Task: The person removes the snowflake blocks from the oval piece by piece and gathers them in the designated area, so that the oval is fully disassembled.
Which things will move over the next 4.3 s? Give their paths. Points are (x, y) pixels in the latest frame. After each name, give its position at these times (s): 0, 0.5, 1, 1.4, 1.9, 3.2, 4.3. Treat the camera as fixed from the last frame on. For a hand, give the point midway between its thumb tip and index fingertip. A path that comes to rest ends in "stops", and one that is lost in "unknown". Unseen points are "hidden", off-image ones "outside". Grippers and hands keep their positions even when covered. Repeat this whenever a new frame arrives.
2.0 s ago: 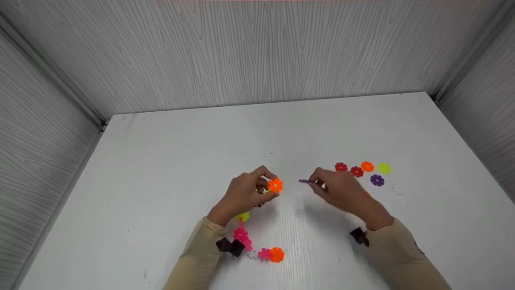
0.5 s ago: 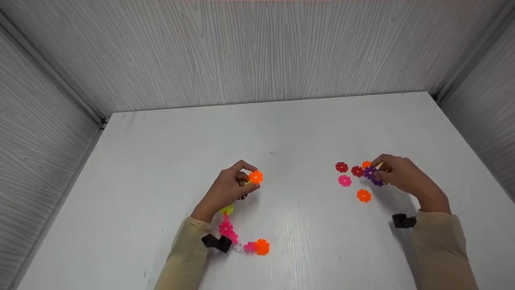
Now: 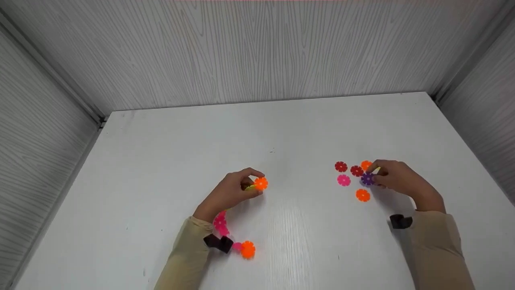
orange snowflake block: (261, 184) (262, 185) (264, 187) (265, 187) (270, 186) (286, 190) (328, 168)
yellow snowflake block: (250, 188) (251, 188) (253, 189) (255, 190) (261, 189) (276, 193) (259, 176)
chain of linked snowflake blocks: (226, 235) (226, 236) (226, 237) (226, 238) (230, 239) (245, 247) (234, 232)
left hand: (260, 182) (261, 183) (262, 185) (261, 184) (265, 184) (277, 190) (260, 177)
right hand: (367, 173) (365, 175) (361, 170) (348, 169) (322, 175) (291, 191) (321, 168)

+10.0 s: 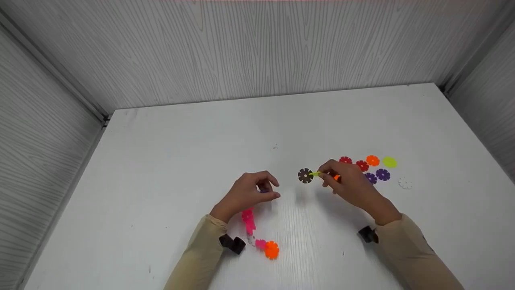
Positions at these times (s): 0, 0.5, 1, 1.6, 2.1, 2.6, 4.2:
yellow snowflake block: (316, 173) (315, 175) (313, 177) (300, 189) (299, 188) (297, 191) hidden
brown snowflake block: (305, 176) (304, 177) (302, 180) (289, 191) (289, 192) (287, 191) hidden
chain of linked snowflake blocks: (251, 237) (252, 234) (257, 228) stops
left hand: (275, 188) (277, 191) (280, 189) (292, 190) stops
right hand: (315, 174) (314, 174) (312, 177) (299, 186) (298, 188) (297, 193) unknown

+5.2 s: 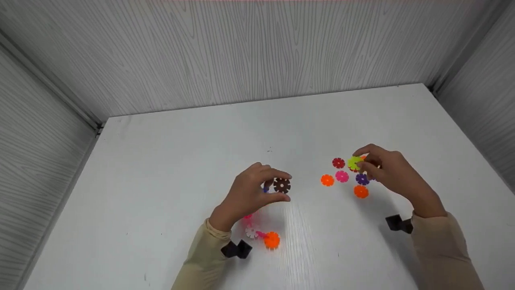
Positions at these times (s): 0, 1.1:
yellow snowflake block: (355, 163) (348, 189)
brown snowflake block: (282, 184) (330, 204)
left hand: (287, 186) (332, 208)
right hand: (352, 159) (344, 184)

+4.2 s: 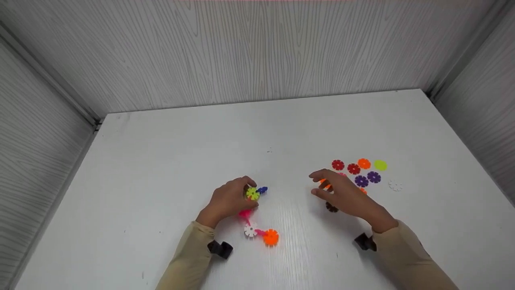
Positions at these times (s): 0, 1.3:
blue snowflake block: (262, 190) (300, 194)
yellow snowflake block: (253, 193) (289, 195)
chain of linked snowflake blocks: (250, 229) (273, 231)
left hand: (254, 192) (290, 194)
right hand: (307, 181) (298, 193)

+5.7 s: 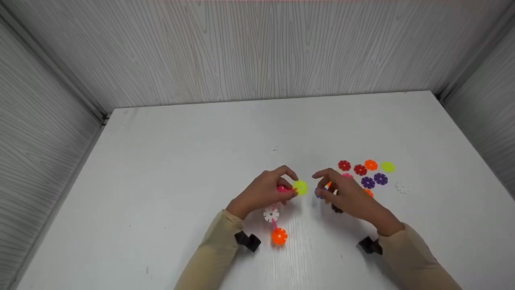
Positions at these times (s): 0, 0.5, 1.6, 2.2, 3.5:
yellow snowflake block: (299, 188) (308, 192) (311, 195) (319, 191) (341, 182)
chain of linked snowflake blocks: (271, 213) (274, 213) (274, 213) (263, 209) (254, 200)
left hand: (294, 184) (300, 186) (301, 190) (290, 188) (276, 182)
right hand: (310, 183) (304, 187) (308, 194) (315, 190) (338, 182)

